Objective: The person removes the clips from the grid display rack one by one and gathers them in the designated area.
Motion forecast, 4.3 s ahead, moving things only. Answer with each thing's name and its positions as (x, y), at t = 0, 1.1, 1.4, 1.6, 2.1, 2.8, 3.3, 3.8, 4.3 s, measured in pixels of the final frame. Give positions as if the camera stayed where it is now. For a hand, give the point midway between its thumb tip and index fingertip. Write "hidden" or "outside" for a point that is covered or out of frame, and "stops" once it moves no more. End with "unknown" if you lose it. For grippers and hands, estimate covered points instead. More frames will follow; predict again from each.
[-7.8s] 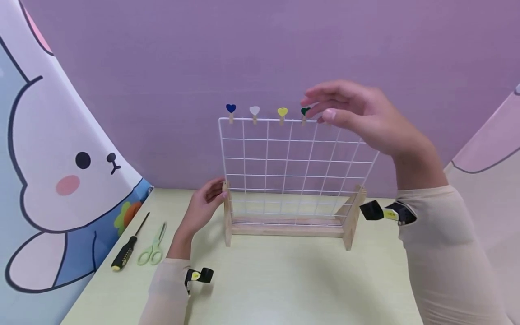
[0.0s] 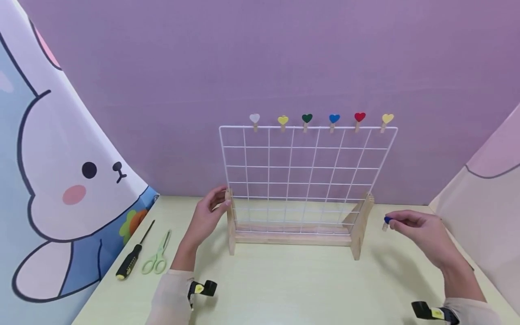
dark blue heart clip: (387, 222) (372, 241) stops
right hand: (388, 222) (371, 239) (370, 239) (370, 239) (370, 238) (371, 237) (397, 207) (442, 146) (414, 98)

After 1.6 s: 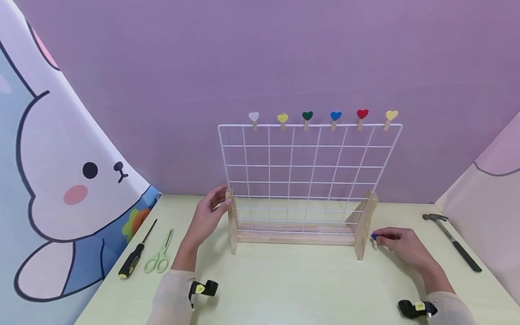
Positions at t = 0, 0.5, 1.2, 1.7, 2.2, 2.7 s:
right hand: (374, 238) (374, 238) (375, 236) (402, 206) (449, 144) (420, 93)

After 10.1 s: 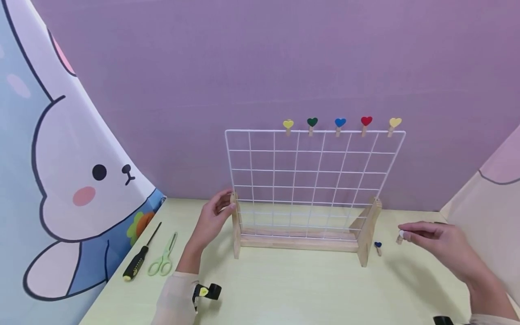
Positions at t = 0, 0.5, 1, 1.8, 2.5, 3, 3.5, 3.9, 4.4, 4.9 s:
white heart clip: (401, 237) (400, 246) (395, 249) (390, 248) stops
right hand: (403, 232) (399, 241) (394, 244) (389, 244) (387, 244) (386, 245) (389, 240) (409, 209) (434, 156) (437, 115)

